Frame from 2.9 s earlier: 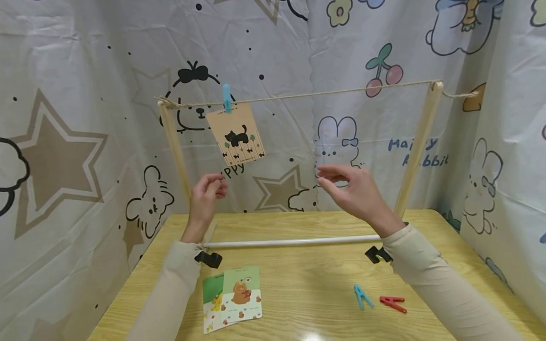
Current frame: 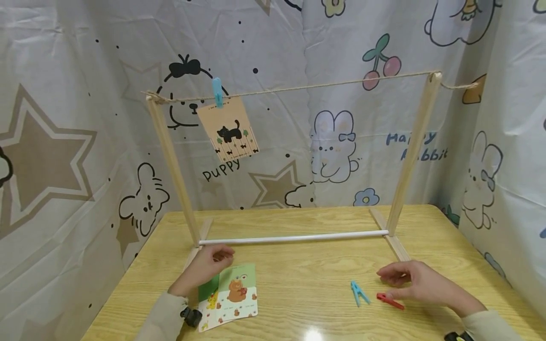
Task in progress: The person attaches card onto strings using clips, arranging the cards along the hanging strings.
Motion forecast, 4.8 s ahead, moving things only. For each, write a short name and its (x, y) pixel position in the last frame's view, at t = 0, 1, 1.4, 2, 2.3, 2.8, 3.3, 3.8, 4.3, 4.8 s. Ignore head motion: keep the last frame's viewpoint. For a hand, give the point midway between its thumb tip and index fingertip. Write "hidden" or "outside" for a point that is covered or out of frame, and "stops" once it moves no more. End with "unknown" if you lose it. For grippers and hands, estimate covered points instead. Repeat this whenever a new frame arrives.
left hand: (235, 253) (233, 263) (233, 267) (233, 269) (233, 269) (234, 270) (234, 270) (234, 268) (234, 264) (234, 260)
right hand: (377, 280) (384, 293) (386, 294) stops

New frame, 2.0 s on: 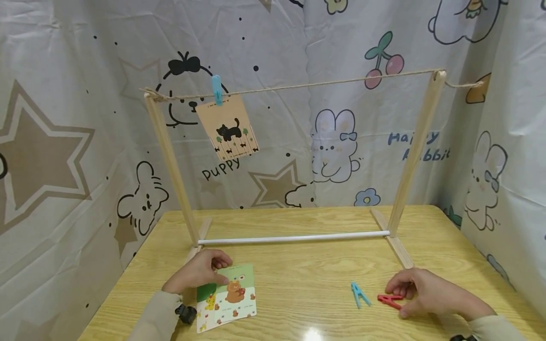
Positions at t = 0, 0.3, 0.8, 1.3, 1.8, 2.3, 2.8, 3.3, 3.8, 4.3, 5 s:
green and white card with bear: (236, 292) (236, 292) (236, 291) (236, 291) (237, 289) (237, 287) (237, 285) (238, 283) (238, 279) (238, 273) (239, 269)
red clothespin: (390, 299) (390, 300) (390, 300) (390, 300) (390, 299) (390, 299) (389, 298) (387, 291) (384, 288) (380, 282) (378, 275)
left hand: (232, 269) (232, 270) (233, 270) (233, 270) (234, 268) (234, 265) (233, 261) (234, 259) (233, 255) (232, 252) (233, 249)
right hand: (389, 298) (391, 299) (392, 299) (392, 299) (391, 298) (391, 298) (390, 297) (387, 291) (384, 288) (380, 281) (379, 272)

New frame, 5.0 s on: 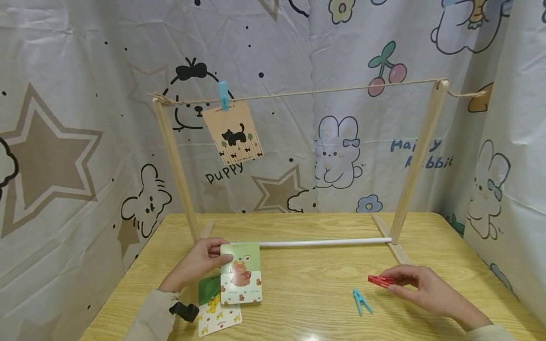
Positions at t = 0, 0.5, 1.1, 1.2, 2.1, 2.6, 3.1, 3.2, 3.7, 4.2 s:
green and white card with bear: (241, 273) (241, 271) (242, 270) (242, 270) (242, 268) (242, 267) (244, 265) (245, 264) (249, 263) (250, 261)
red clothespin: (381, 281) (379, 277) (379, 272) (379, 271) (373, 263) (371, 259) (368, 256) (367, 255) stops
left hand: (235, 253) (234, 252) (235, 249) (236, 249) (233, 244) (235, 246) (236, 245) (236, 245) (237, 239) (233, 245)
right hand: (382, 278) (380, 274) (381, 269) (380, 268) (374, 261) (372, 257) (369, 254) (369, 253) stops

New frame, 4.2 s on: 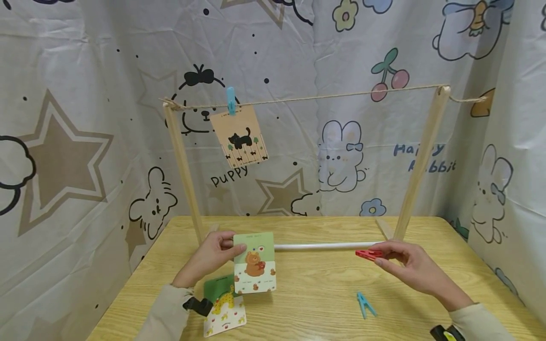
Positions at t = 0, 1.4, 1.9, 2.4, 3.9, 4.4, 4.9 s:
green and white card with bear: (255, 262) (264, 250) (269, 246) (275, 241) (284, 227) (284, 223) (286, 217)
red clothespin: (369, 255) (366, 248) (362, 244) (359, 238) (352, 209) (350, 203) (352, 196)
left hand: (238, 247) (251, 236) (259, 227) (262, 227) (275, 210) (277, 206) (279, 201)
right hand: (369, 253) (368, 247) (363, 244) (360, 238) (355, 211) (353, 204) (354, 197)

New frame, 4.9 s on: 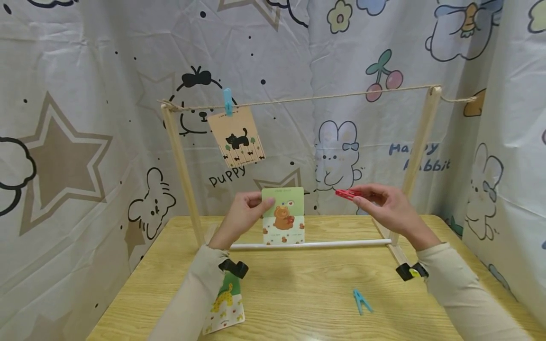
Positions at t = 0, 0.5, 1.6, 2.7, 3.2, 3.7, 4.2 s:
green and white card with bear: (283, 216) (283, 209) (282, 191) (284, 166) (288, 157) (288, 147) (288, 143)
red clothespin: (347, 194) (349, 186) (351, 175) (347, 166) (347, 159) (345, 148) (337, 133)
left hand: (276, 200) (276, 192) (273, 177) (274, 150) (277, 141) (273, 138) (277, 127)
right hand: (349, 196) (351, 188) (354, 177) (351, 167) (352, 160) (350, 149) (344, 134)

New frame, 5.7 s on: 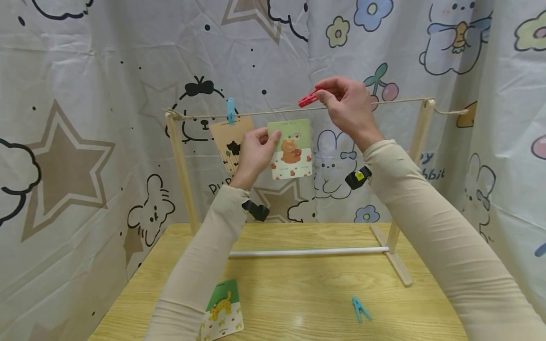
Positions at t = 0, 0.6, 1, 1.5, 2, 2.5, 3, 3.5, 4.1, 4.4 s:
red clothespin: (309, 99) (301, 101) (297, 106) (296, 111) stops
right hand: (314, 92) (307, 93) (302, 97) (299, 99) stops

